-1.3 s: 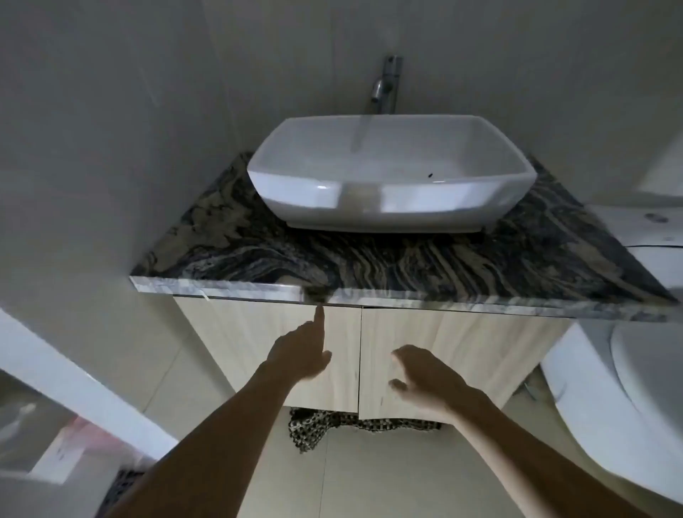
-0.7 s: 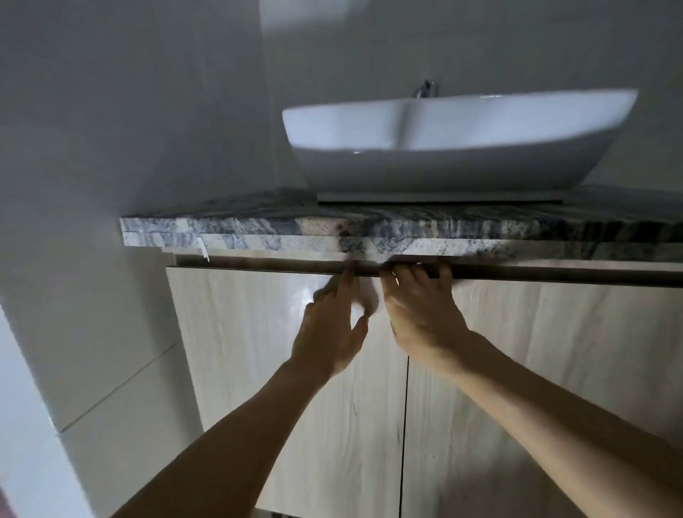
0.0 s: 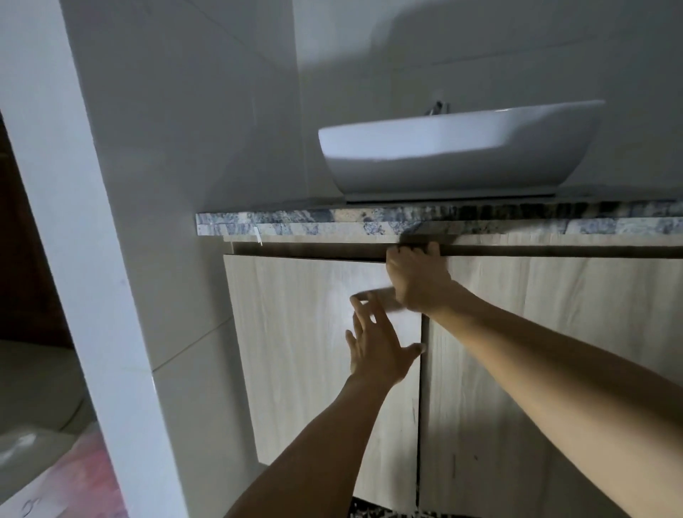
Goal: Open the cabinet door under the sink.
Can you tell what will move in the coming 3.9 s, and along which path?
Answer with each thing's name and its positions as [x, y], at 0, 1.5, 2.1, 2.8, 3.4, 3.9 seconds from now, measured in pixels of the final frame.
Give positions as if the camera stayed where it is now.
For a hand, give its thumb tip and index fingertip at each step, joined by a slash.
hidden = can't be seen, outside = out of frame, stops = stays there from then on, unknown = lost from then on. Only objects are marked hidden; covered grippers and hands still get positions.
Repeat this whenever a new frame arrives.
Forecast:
light wood cabinet door: [326, 374] [150, 458] [193, 385] stops
light wood cabinet door: [550, 390] [550, 390] [550, 390] [543, 396] [540, 407] [593, 501]
left hand: [425, 342]/[371, 291] [32, 446]/outside [195, 370]/[121, 325] [462, 355]/[426, 317] [452, 343]/[435, 343] [568, 483]/[545, 482]
right hand: [394, 272]/[394, 262] [68, 413]/[47, 332] [308, 365]/[308, 305] [483, 316]/[499, 262] [476, 309]/[496, 273] [547, 311]/[613, 350]

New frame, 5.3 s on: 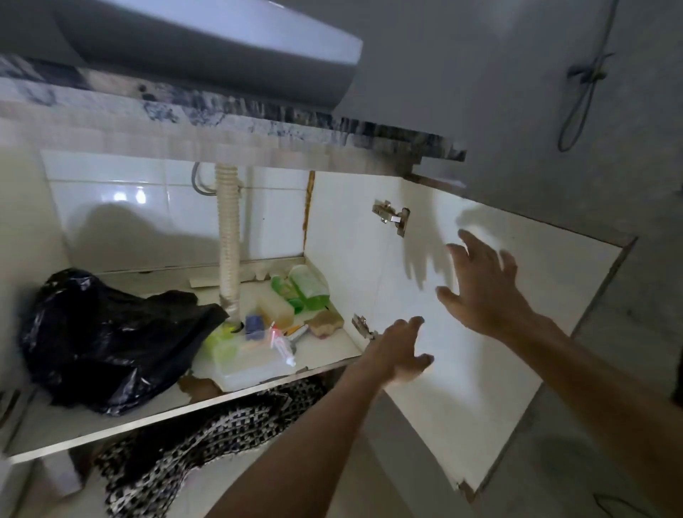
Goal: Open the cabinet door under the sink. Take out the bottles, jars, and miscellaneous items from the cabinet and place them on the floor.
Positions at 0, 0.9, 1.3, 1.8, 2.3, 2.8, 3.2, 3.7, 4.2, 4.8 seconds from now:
large pump bottle of green soap: [309, 285] [309, 285] [306, 280] [307, 285] [310, 289] [313, 291] [333, 347] [354, 423] [354, 433] [352, 436]
left hand: [431, 353]/[420, 316] [297, 305]/[297, 304] [301, 272]/[296, 279] [299, 267]/[294, 278] [304, 270]/[297, 275] [316, 272]/[309, 287] [338, 328]/[328, 319] [359, 428]/[343, 392] [359, 449]/[343, 410] [343, 445]/[335, 415]
right hand: [436, 285]/[446, 243] [318, 298]/[325, 299] [304, 288]/[316, 286] [297, 295]/[308, 290] [309, 279]/[316, 288] [322, 302]/[326, 301] [337, 302]/[330, 310] [342, 406]/[342, 389] [353, 448]/[351, 408] [368, 426]/[358, 407]

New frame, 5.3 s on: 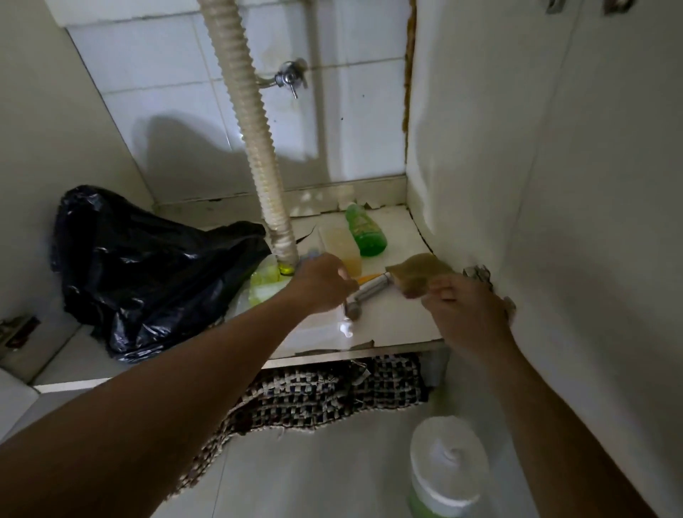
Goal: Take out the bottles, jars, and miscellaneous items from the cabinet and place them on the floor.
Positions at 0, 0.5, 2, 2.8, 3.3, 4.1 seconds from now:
green dish soap bottle: [365, 230] [365, 230] [352, 273] [360, 395] [365, 479] [372, 461]
square pump bottle of pale amber soap: [339, 246] [345, 261] [283, 283] [278, 436] [278, 490] [317, 499]
left hand: [357, 282]/[349, 283] [362, 241]/[342, 240] [273, 277]/[279, 271] [279, 429]/[289, 399] [291, 484]/[267, 439] outside/[299, 475]
right hand: [428, 294]/[427, 294] [377, 232]/[384, 232] [349, 288]/[329, 268] [313, 407]/[319, 386] [332, 512]/[345, 470] [348, 502]/[355, 451]

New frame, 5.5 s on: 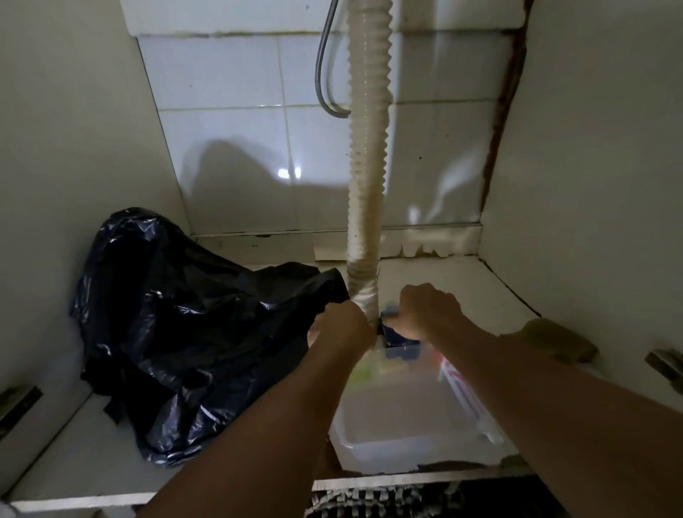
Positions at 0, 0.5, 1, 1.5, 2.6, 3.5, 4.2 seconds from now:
small yellow-green bottle: [361, 361] [352, 338] [374, 281] outside outside hidden hidden
small dark blue bottle: [398, 333] [414, 313] [505, 308] outside outside hidden hidden
left hand: [361, 328]/[348, 320] [366, 325]/[339, 313] [385, 279]/[362, 238] outside outside [389, 457]/[381, 411] [404, 424]/[406, 411]
right hand: [383, 313]/[405, 311] [394, 296]/[426, 290] [509, 283]/[509, 305] outside outside [567, 389]/[561, 377] [559, 350]/[569, 361]

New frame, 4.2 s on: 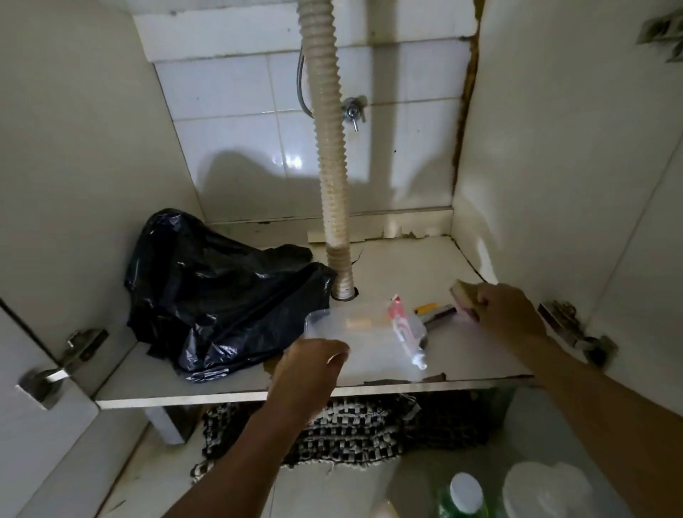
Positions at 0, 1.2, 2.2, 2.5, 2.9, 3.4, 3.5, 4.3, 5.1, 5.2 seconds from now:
clear plastic container: [361, 344] outside hidden hidden hidden hidden hidden hidden hidden hidden
brown and pink sponge: [467, 299] outside outside stops
red and white toothpaste tube: [406, 332] [406, 332] [406, 332] [406, 332] [406, 332] [396, 349] [395, 347] [258, 498] outside outside
chrome bidet sprayer head: [435, 317] [435, 317] [435, 317] [435, 317] [435, 317] [418, 324] [419, 324] [316, 486] outside outside
orange toothbrush: [395, 316] [395, 316] [395, 316] [395, 316] [395, 316] [390, 310] [400, 306] outside hidden hidden
left hand: [346, 349]/[351, 344] outside outside [351, 410]/[351, 409] [402, 328]/[374, 332] [406, 335]/[397, 335] [400, 333]/[392, 334] [258, 489]/[264, 492] outside outside
right hand: [476, 305]/[481, 312] outside outside [449, 435]/[450, 439] [454, 315]/[436, 305] [442, 320]/[429, 317] [445, 323]/[435, 318] outside/[366, 506] outside outside

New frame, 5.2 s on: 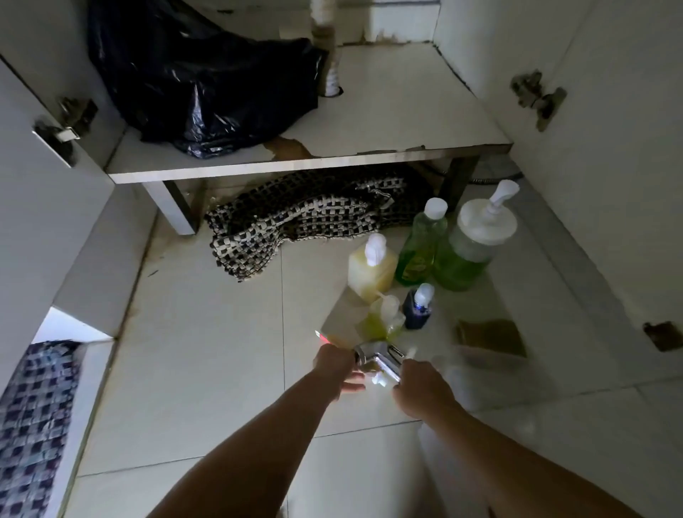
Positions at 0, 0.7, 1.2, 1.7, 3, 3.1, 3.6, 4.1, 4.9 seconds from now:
red and white toothpaste tube: [350, 360] [343, 376] stops
black plastic bag: [201, 80] [201, 80] [201, 80] [215, 72] [210, 172] [213, 177] [216, 253] [210, 366] [195, 450]
left hand: [361, 357]/[364, 360] [322, 351]/[321, 365] [182, 64]/[167, 100] [224, 88]/[210, 108] [135, 211]/[138, 210] [137, 223]/[141, 220] [160, 340]/[160, 325] [154, 385]/[136, 380] [199, 347]/[190, 379]
right hand: [401, 381]/[404, 371] [401, 362]/[413, 360] [304, 105]/[297, 78] [273, 106]/[271, 109] [246, 103]/[243, 108] [247, 99]/[240, 98] [244, 229]/[235, 238] [244, 364]/[231, 381] [236, 435]/[209, 410]

